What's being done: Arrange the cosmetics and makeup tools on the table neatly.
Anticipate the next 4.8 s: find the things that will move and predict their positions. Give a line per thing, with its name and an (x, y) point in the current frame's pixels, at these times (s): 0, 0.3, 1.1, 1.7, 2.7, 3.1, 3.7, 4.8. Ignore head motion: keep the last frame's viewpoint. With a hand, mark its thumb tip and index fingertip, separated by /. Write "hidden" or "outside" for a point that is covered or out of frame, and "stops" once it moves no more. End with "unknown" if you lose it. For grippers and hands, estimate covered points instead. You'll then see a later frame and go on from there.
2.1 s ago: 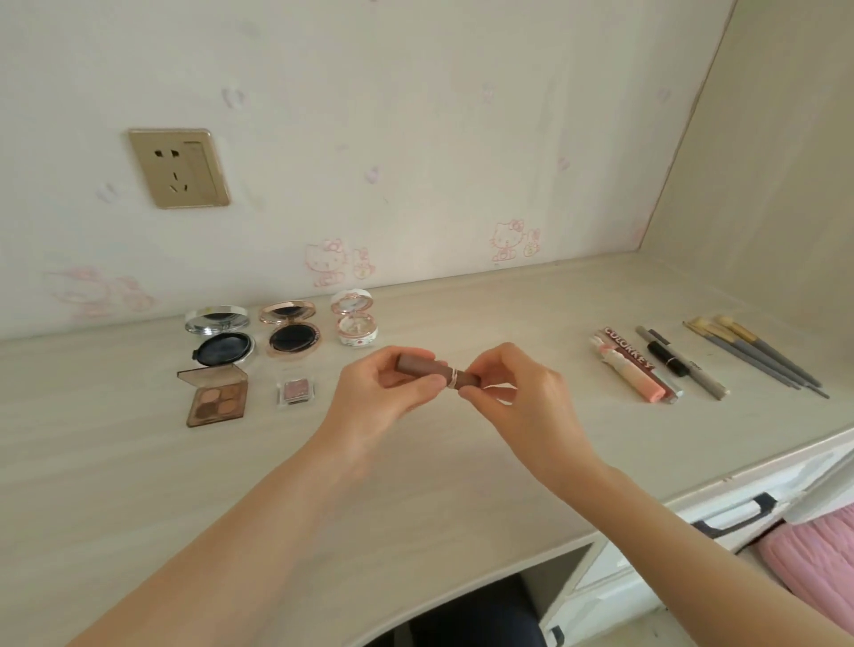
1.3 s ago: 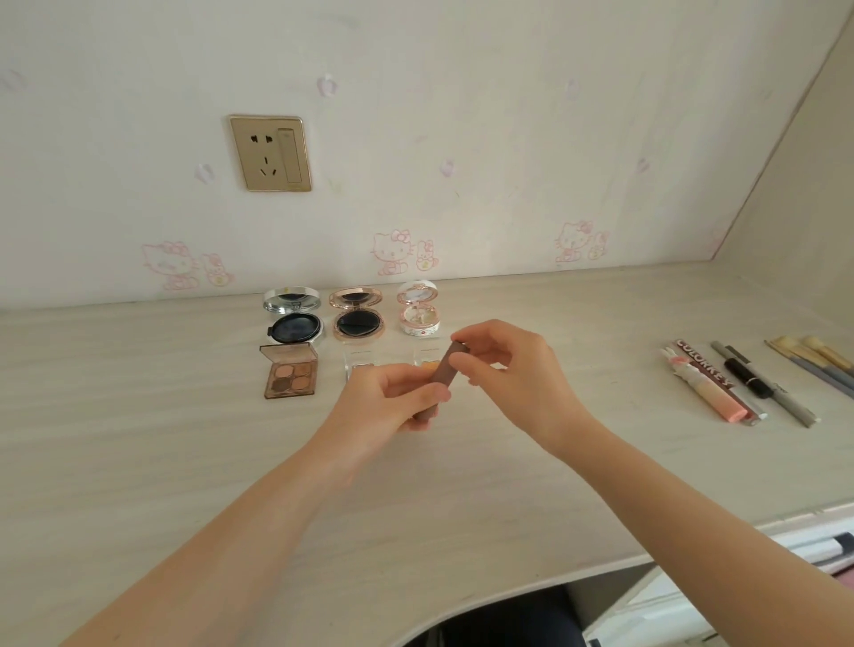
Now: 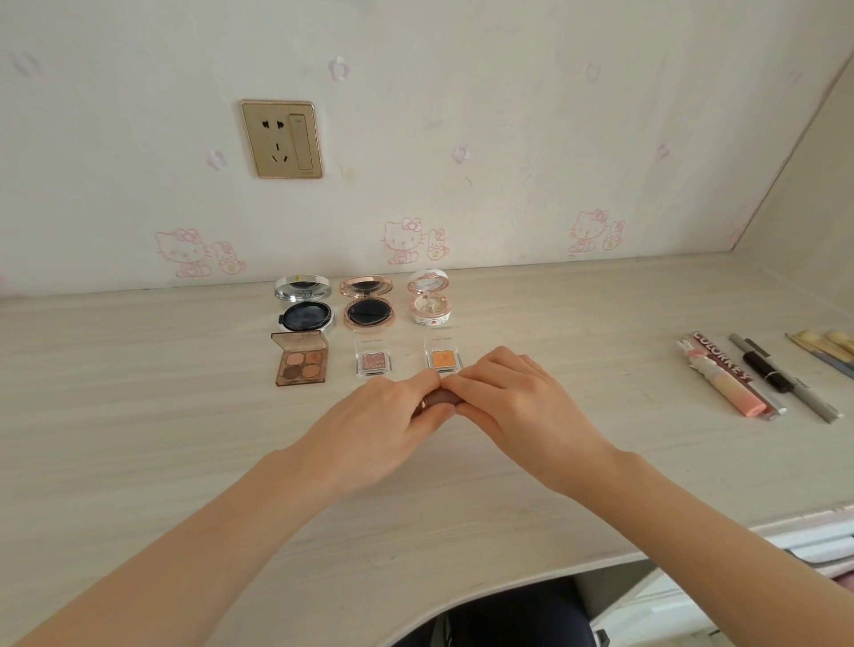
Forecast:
brown lipstick with rose-gold barrel: (420, 404) (414, 405) (422, 366) (483, 327) (478, 289) (476, 288) hidden (477, 288)
brown lipstick cap: (443, 396) (452, 398) (498, 371) (543, 327) (498, 294) (494, 294) hidden (495, 295)
left hand: (455, 402)/(440, 412) (451, 413)/(443, 407) (426, 376)/(425, 391) (490, 325)/(485, 327) (485, 291)/(478, 280) (483, 295)/(480, 279) (541, 271)/(546, 265) (742, 351)/(740, 355)
right hand: (452, 398)/(442, 390) (452, 402)/(437, 381) (495, 384)/(489, 364) (540, 337)/(529, 312) (494, 304)/(498, 291) (492, 306)/(494, 289) (610, 315)/(603, 297) (777, 380)/(775, 364)

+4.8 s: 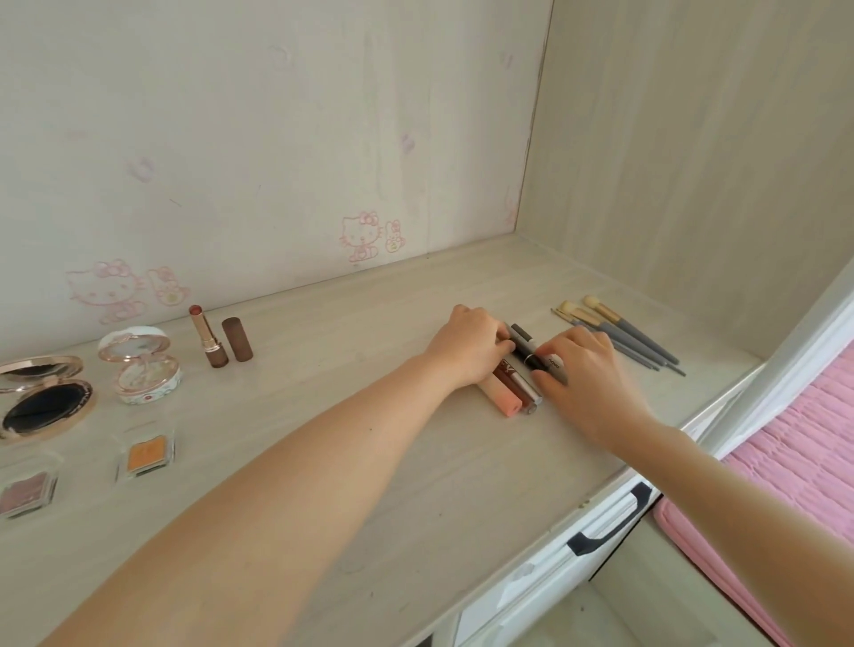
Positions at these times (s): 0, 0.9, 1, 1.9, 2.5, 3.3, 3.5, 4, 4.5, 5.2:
black lipstick with gold barrel: (536, 363) (453, 343) (425, 349) (205, 446) (154, 512) (119, 534) (125, 530) (108, 501) (111, 497) (205, 372)
black lipstick cap: (520, 348) (425, 325) (399, 328) (218, 428) (177, 506) (142, 530) (151, 522) (178, 491) (198, 481) (251, 379)
left hand: (509, 340)/(513, 343) (434, 338)/(422, 323) (412, 347)/(401, 331) (205, 457)/(213, 444) (146, 530)/(142, 507) (119, 544)/(85, 565) (134, 551)/(97, 552) (78, 517)/(103, 509) (99, 503)/(115, 487) (193, 371)/(199, 369)
right hand: (537, 366)/(536, 348) (451, 356)/(463, 347) (422, 362)/(435, 352) (210, 435)/(208, 434) (172, 519)/(159, 504) (133, 535)/(135, 515) (151, 531)/(135, 507) (180, 508)/(162, 480) (202, 491)/(182, 475) (249, 385)/(238, 370)

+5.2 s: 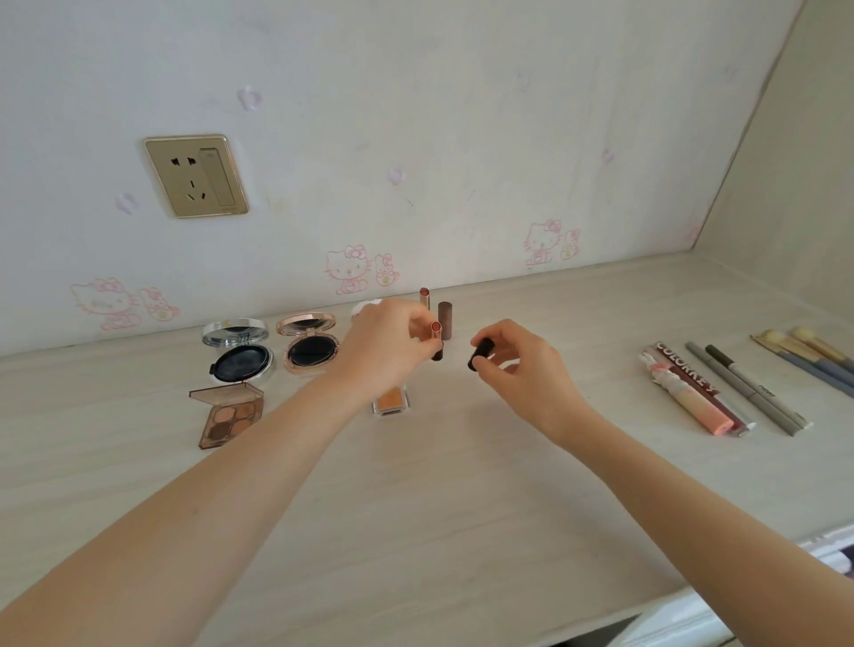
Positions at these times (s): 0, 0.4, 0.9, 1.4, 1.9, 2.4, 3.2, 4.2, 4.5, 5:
black lipstick cap: (480, 354) (462, 356) (452, 342) stops
pink lip gloss with bunny cap: (691, 400) (691, 400) (691, 400) (691, 400) (691, 400) (691, 398) (691, 394) (603, 398) (473, 413) (329, 421)
left hand: (438, 339)/(442, 338) (440, 352)/(444, 344) (433, 345)/(438, 339) (433, 343)/(437, 337) (425, 334)/(426, 327) (533, 346)/(537, 327) (666, 367)/(652, 348) (543, 373)/(555, 369) (420, 398)/(433, 387) (323, 435)/(330, 417)
right hand: (478, 358)/(472, 344) (460, 358)/(460, 352) (452, 347)/(456, 330) (455, 345)/(461, 325) (500, 347)/(505, 330) (632, 390)/(628, 368) (716, 414)/(718, 403) (638, 419)/(632, 398) (512, 427)/(515, 412) (368, 436)/(376, 431)

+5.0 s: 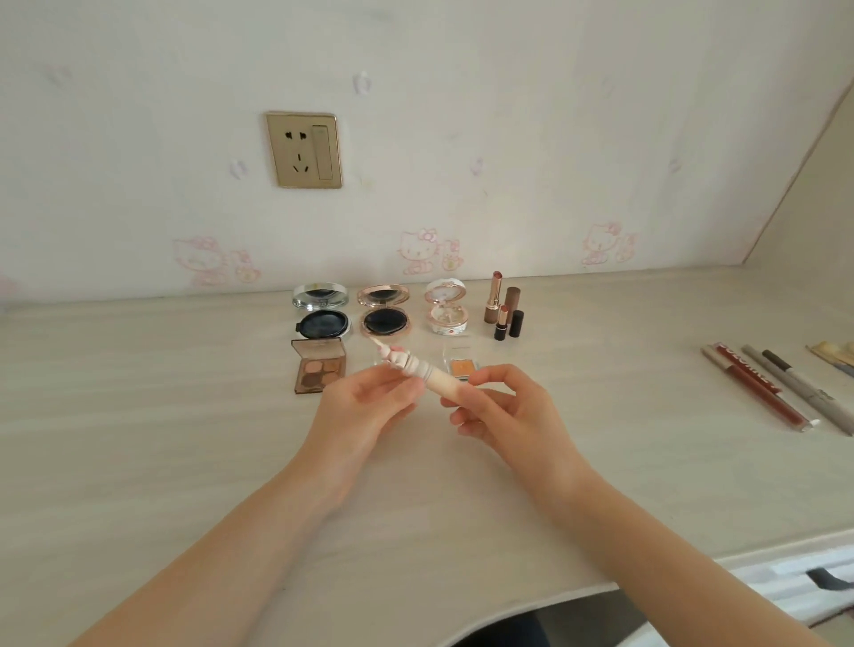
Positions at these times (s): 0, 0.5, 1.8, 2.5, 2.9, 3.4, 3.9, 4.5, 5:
pink lip gloss with bunny cap: (427, 374) (427, 375) (448, 387) (448, 386) (445, 384) (447, 385) (447, 383) stops
left hand: (425, 383)/(426, 371) (433, 400)/(433, 381) (454, 417)/(451, 399) (448, 416)/(448, 396) (440, 404)/(446, 388) (439, 403)/(445, 386) stops
right hand: (462, 390)/(465, 388) (441, 405)/(443, 406) (440, 394)/(438, 370) (439, 393)/(449, 369) (442, 390)/(448, 361) (439, 387)/(456, 355) (445, 393)/(450, 356) (445, 383)/(453, 350) (450, 386)/(457, 343)

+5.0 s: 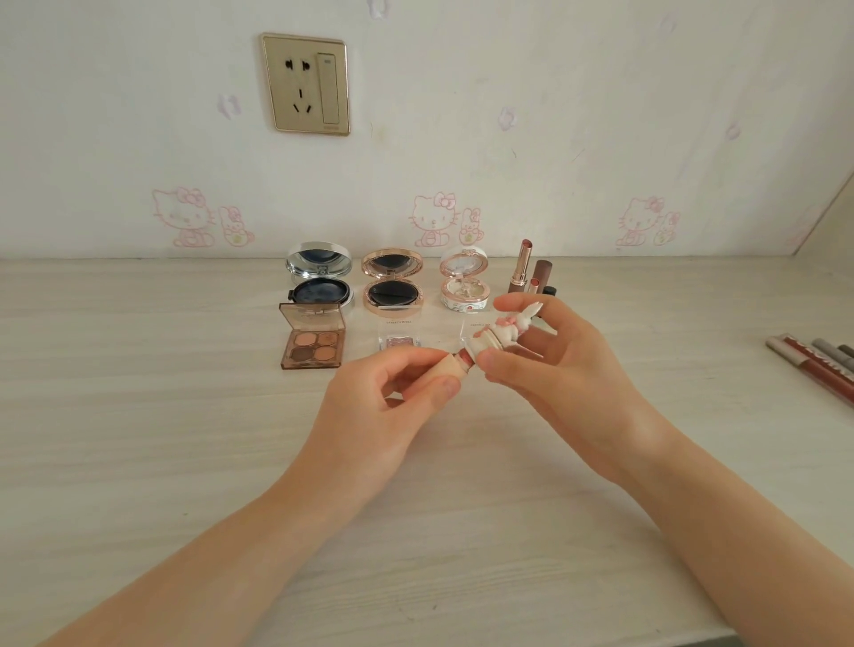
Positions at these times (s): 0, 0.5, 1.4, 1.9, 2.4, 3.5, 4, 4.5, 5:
pink lip gloss with bunny cap: (472, 352) (492, 348) (580, 383) (573, 379) (563, 380) (574, 396) stops
red-brown Colorkey lip gloss tube: (819, 371) (819, 371) (819, 371) (819, 371) (819, 371) (819, 371) (837, 386) (807, 385) (805, 378)
left hand: (460, 377)/(465, 359) (470, 376)/(469, 373) (605, 418)/(589, 412) (614, 456)/(605, 425) (595, 444)/(593, 422) (799, 395)/(791, 388) (793, 350)/(772, 313) (767, 361)/(771, 342) (769, 348)/(775, 335)
right hand: (478, 362)/(487, 310) (489, 338)/(492, 311) (554, 338)/(554, 356) (535, 341)/(555, 343) (529, 345)/(547, 355) outside outside outside outside

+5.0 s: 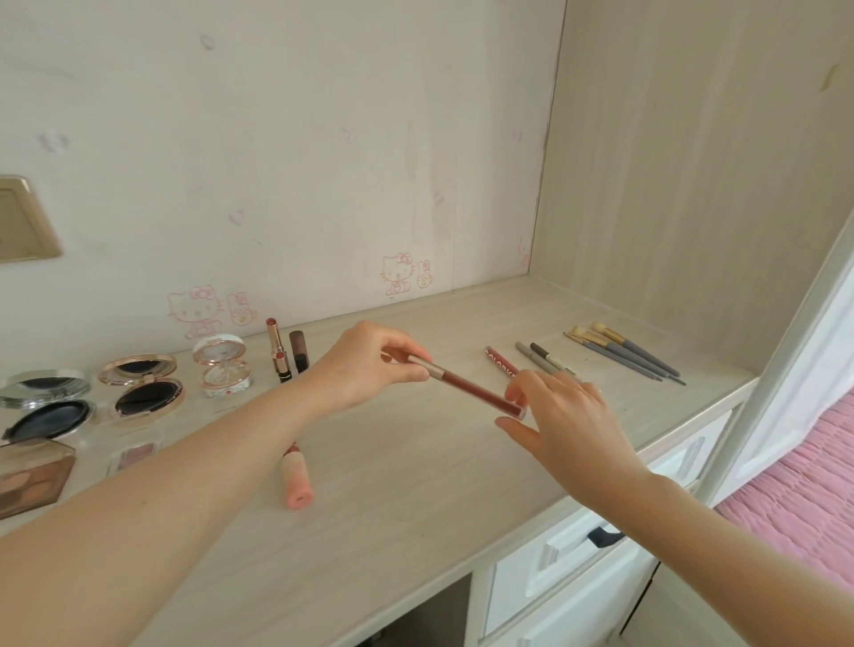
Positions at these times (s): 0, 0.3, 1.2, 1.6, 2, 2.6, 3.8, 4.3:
red-brown Colorkey lip gloss tube: (467, 387) (402, 380) (203, 395) (144, 456) (137, 475) (139, 463) (140, 461) (146, 461)
left hand: (430, 374)/(433, 363) (363, 354)/(355, 352) (207, 408)/(203, 389) (146, 463)/(166, 438) (148, 494)/(138, 451) (127, 477)/(127, 457) (124, 477)/(130, 448) (128, 478)/(131, 450)
right hand: (496, 417)/(505, 399) (440, 411)/(438, 407) (224, 467)/(222, 481) (184, 405)/(186, 409) (189, 430)/(186, 443) (194, 445)/(192, 467) (201, 445)/(181, 446) (199, 452)/(191, 441)

